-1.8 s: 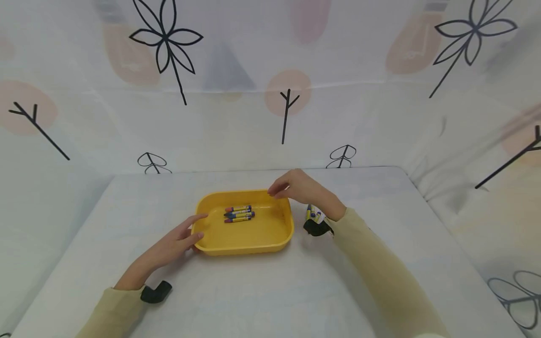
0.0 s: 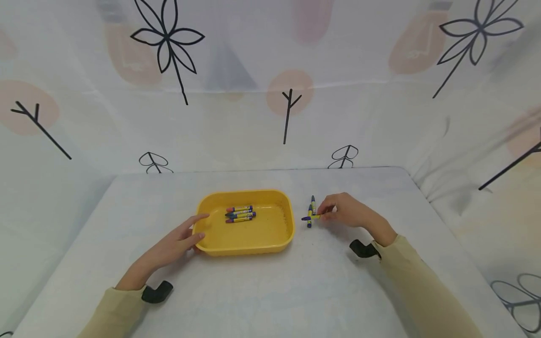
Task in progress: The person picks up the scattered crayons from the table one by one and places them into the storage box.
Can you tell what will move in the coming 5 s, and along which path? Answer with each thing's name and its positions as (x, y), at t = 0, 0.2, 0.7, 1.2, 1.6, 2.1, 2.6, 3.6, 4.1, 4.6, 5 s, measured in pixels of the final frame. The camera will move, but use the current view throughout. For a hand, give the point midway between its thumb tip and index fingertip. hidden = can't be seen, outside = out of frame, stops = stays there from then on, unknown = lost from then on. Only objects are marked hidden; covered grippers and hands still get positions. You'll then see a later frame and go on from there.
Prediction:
purple crayon with yellow wrapper: (312, 218) (308, 209) (285, 192) (257, 190) (241, 194) (238, 208) stops
right hand: (328, 219) (324, 212) (298, 196) (271, 192) (254, 196) (252, 208) (251, 207) (320, 203) (328, 207) (329, 210) (325, 198)

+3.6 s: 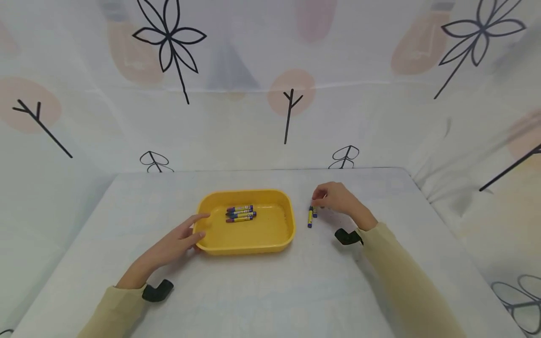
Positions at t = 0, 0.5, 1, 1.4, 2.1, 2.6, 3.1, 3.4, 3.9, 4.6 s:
blue crayon with yellow wrapper: (315, 207) (320, 207) (320, 206) (317, 196) (285, 187) (256, 186) (242, 196) (240, 204) (239, 213) (240, 213)
right hand: (320, 203) (328, 208) (329, 210) (326, 198) (294, 189) (265, 188) (252, 197) (251, 205) (249, 211) (262, 198)

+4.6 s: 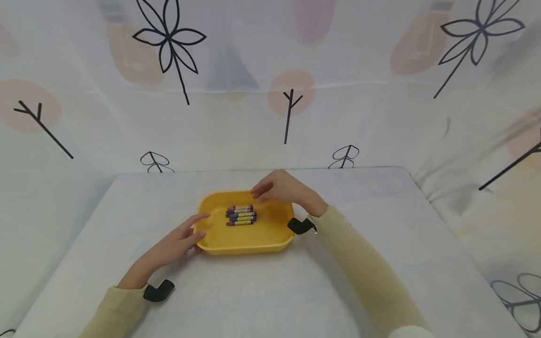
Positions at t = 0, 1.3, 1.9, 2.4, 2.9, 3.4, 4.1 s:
dark teal crayon with yellow wrapper: hidden (310, 214) (309, 200) (288, 188) (253, 190) (240, 199) (240, 210)
right hand: (262, 197) (322, 223) (317, 204) (296, 192) (261, 192) (251, 200) (251, 209)

